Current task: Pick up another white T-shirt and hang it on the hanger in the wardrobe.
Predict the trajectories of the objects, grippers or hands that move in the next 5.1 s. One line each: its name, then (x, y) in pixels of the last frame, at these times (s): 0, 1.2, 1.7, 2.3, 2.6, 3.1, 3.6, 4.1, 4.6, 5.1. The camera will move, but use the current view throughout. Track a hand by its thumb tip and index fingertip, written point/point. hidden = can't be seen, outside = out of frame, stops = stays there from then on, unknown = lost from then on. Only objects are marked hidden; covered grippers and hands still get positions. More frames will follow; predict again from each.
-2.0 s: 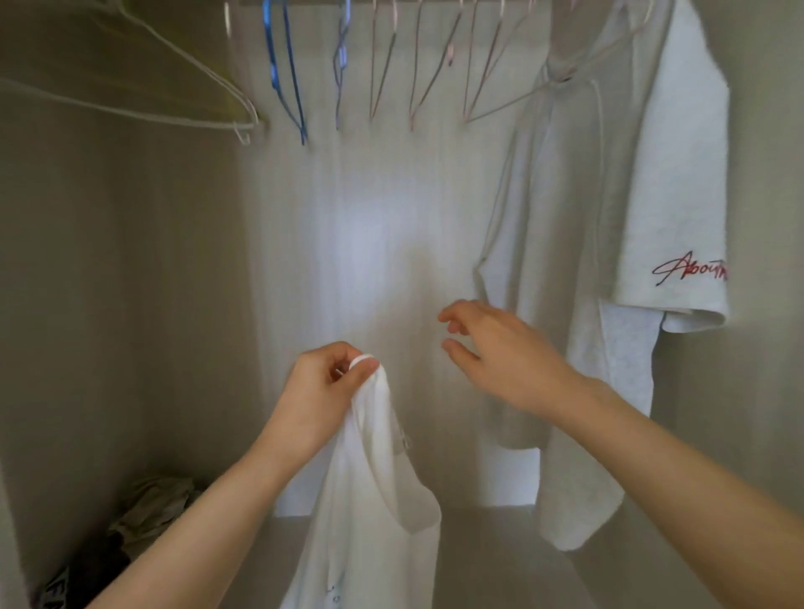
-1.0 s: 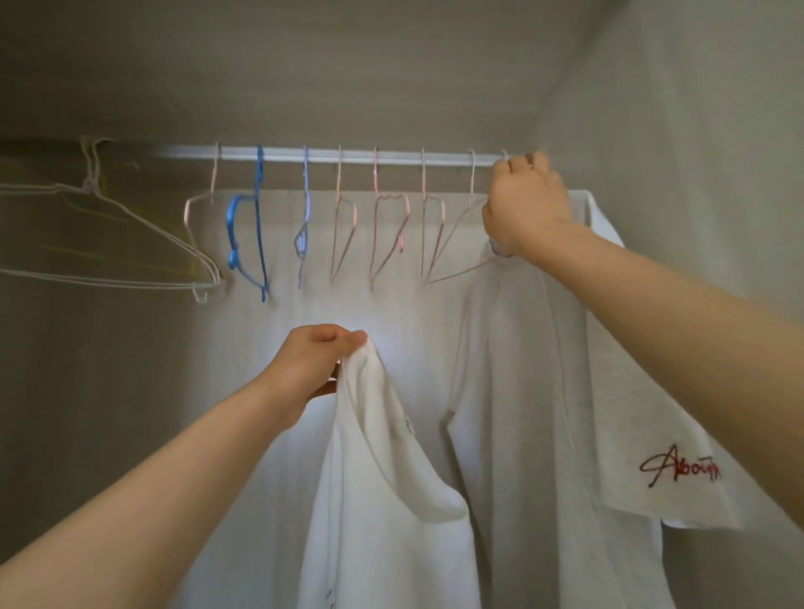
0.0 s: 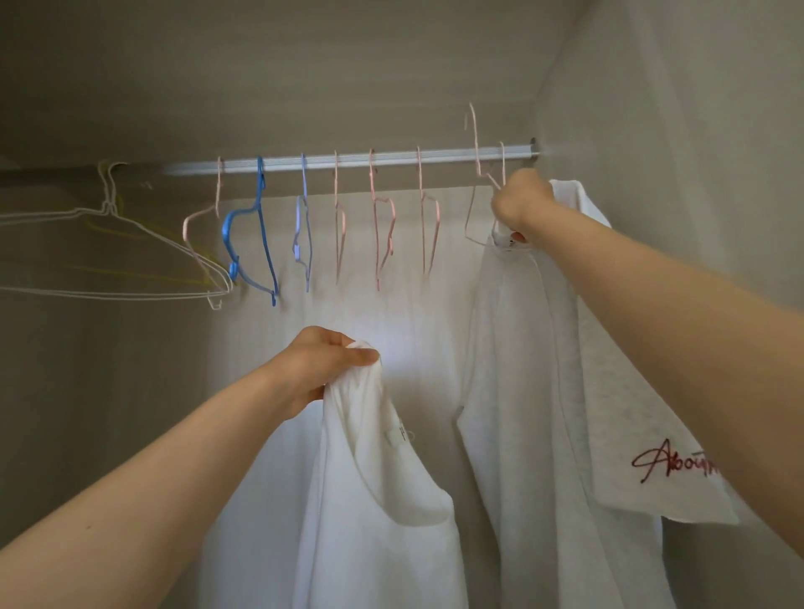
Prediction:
white T-shirt with teal print: (377, 527) outside outside outside outside outside outside outside outside outside
pink wire hanger: (487, 211) outside outside outside outside outside outside (337, 453) (341, 330) (338, 317)
left hand: (376, 358)/(362, 365) (218, 584)/(200, 602) outside (254, 545)/(246, 586) (244, 528)/(224, 569) (184, 495)/(186, 527) (238, 514)/(187, 570) (228, 445)/(184, 496) (190, 332)/(196, 360) (227, 334)/(206, 370)
right hand: (505, 195)/(510, 193) (478, 586)/outside outside outside outside outside (401, 566)/(415, 586) (465, 407)/(489, 414) (497, 349)/(501, 348) (512, 320)/(490, 344)

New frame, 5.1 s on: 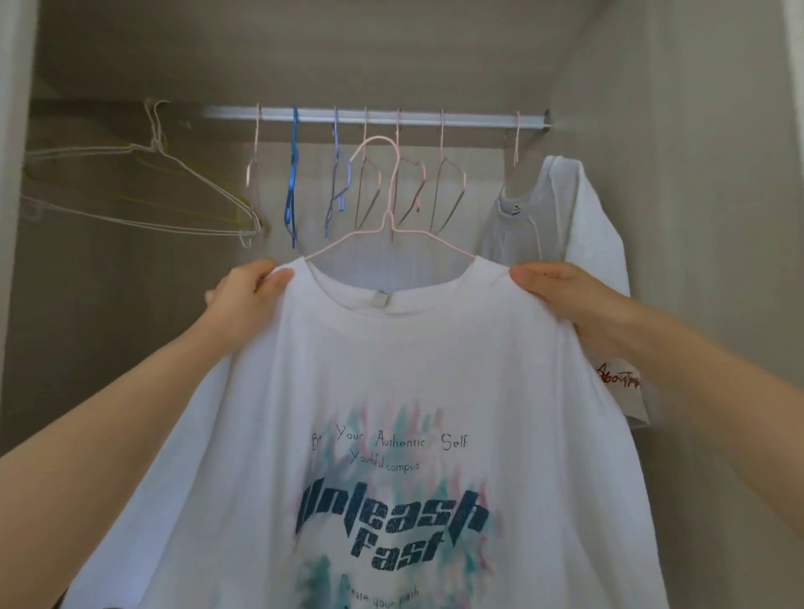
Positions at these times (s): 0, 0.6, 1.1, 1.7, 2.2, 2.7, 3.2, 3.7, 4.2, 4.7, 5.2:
white T-shirt with teal print: (389, 471) (542, 458) (607, 446) (563, 387) (526, 369) (488, 346) (496, 373) (481, 390) (480, 405) (480, 405) hidden
pink wire hanger: (389, 257) (502, 251) (560, 230) (527, 193) (507, 174) (479, 172) (464, 188) (468, 182) (468, 182) hidden hidden
left hand: (286, 267)/(267, 294) (412, 293)/(419, 296) (524, 290)/(516, 266) (603, 277)/(561, 237) (540, 287)/(513, 225) (466, 276)/(481, 271) (462, 296)/(473, 294) (466, 324)/(465, 304) (400, 401)/(392, 382) outside unknown
right hand: (511, 271)/(493, 288) (646, 224)/(629, 245) (688, 195)/(680, 203) (594, 175)/(581, 191) (549, 165)/(548, 167) (498, 185)/(500, 175) (486, 221)/(482, 196) (486, 290)/(484, 246) (444, 410)/(439, 363) outside outside

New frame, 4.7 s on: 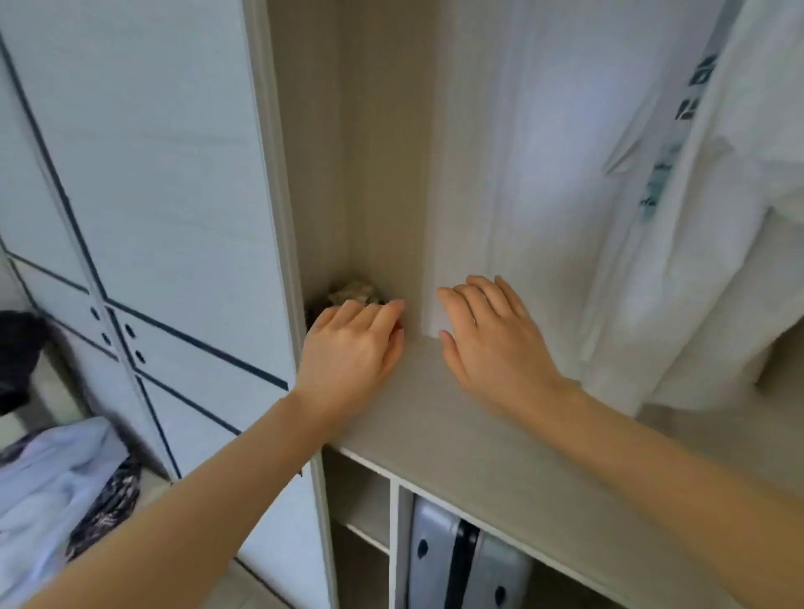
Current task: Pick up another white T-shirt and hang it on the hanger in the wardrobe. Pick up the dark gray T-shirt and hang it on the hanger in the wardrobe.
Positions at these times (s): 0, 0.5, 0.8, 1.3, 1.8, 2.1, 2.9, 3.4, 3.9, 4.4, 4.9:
dark gray T-shirt: (15, 352) (15, 352) (15, 352) (15, 352) (15, 352) (15, 352) (15, 352) outside outside outside outside
left hand: (394, 328)/(392, 315) (216, 501)/(218, 485) outside/(107, 600) outside outside outside outside outside outside outside outside
right hand: (449, 331)/(449, 297) (273, 501)/(273, 468) (192, 563)/(194, 540) (97, 560)/(96, 554) (49, 453)/(54, 449) (23, 419)/(28, 415) outside outside outside outside outside

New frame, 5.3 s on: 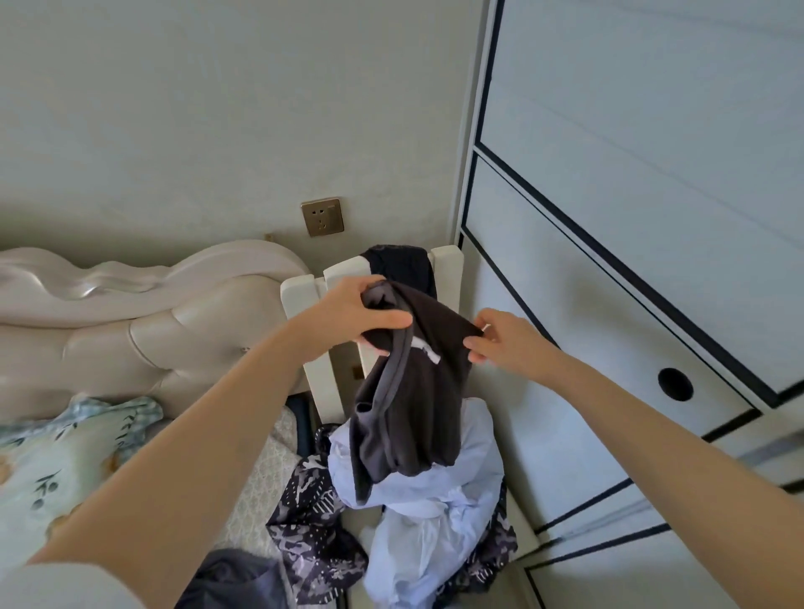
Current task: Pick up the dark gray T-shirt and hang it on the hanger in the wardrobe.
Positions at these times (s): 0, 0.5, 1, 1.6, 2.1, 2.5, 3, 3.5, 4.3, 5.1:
dark gray T-shirt: (408, 383) (405, 368) (459, 408) (599, 545) outside outside outside hidden hidden hidden
left hand: (410, 320)/(403, 306) (439, 240)/(424, 233) (413, 260)/(367, 295) outside/(762, 490) outside unknown
right hand: (466, 339)/(472, 341) (421, 334)/(431, 323) (534, 289)/(545, 323) outside unknown

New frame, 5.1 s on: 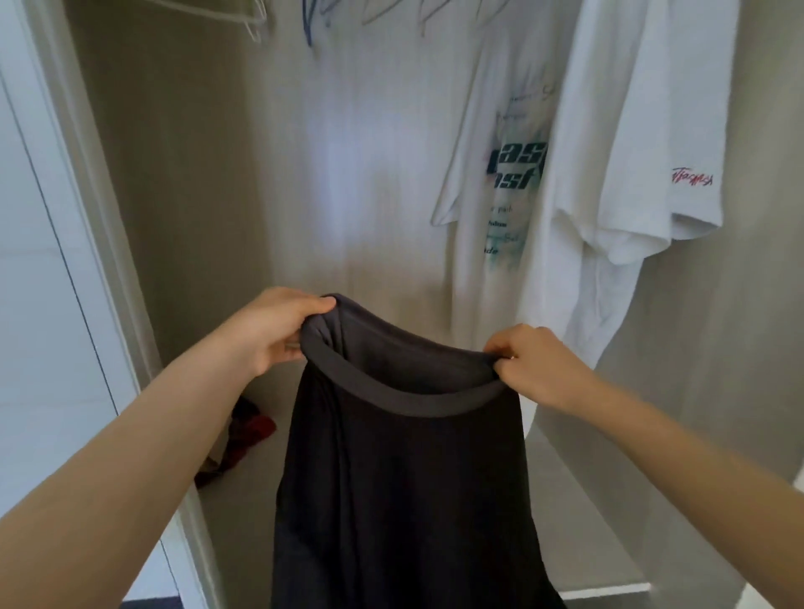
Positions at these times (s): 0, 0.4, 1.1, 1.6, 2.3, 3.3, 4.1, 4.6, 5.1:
dark gray T-shirt: (408, 490) (403, 379) (385, 243) (416, 212) (417, 214) (447, 397) (370, 412) (431, 346) (433, 314)
pink wire hanger: hidden outside outside outside outside (574, 163) (474, 222) (443, 211) (462, 162)
left hand: (337, 303)/(336, 310) (357, 200)/(350, 222) (404, 113)/(392, 130) (422, 67)/(414, 85) (422, 59)/(415, 81) (415, 196)/(416, 210) (344, 234)/(341, 251) (412, 132)/(418, 139) (437, 75)/(453, 88)
right hand: (510, 369)/(482, 374) (481, 278)/(473, 283) outside outside outside (687, 144)/(680, 179) (595, 198)/(585, 225) (559, 224)/(549, 249) (609, 175)/(591, 203)

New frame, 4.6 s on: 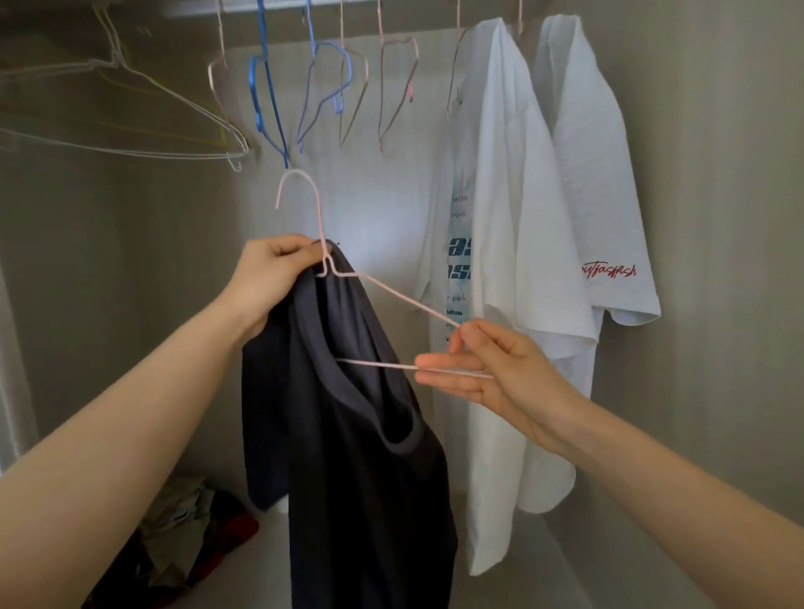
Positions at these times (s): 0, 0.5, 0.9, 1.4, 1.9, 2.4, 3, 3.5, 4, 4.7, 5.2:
dark gray T-shirt: (352, 458) (341, 427) (322, 427) (321, 434) (331, 444) (358, 432) (374, 394) (353, 373) (364, 366) (504, 329) (539, 272)
pink wire hanger: (352, 320) (366, 273) (359, 265) (352, 269) (296, 283) (338, 276) (369, 208) (323, 181) (336, 168) (468, 127) (486, 46)
left hand: (326, 248)/(333, 253) (331, 204)/(344, 214) (330, 204)/(341, 201) (322, 215)/(332, 215) (272, 241)/(286, 243) (309, 264)/(314, 268) (274, 214)/(265, 238) (233, 199)/(234, 223) (239, 185)/(253, 187) (393, 156)/(389, 185) (458, 141)/(463, 130)
right hand: (460, 329)/(450, 356) (490, 285)/(472, 314) (466, 325)/(427, 350) (373, 409)/(368, 337) (446, 318)/(463, 334) (463, 235)/(461, 261) (458, 198)/(465, 220) (465, 184)/(458, 229) (465, 194)/(498, 203) (610, 106)/(570, 144) outside/(538, 51)

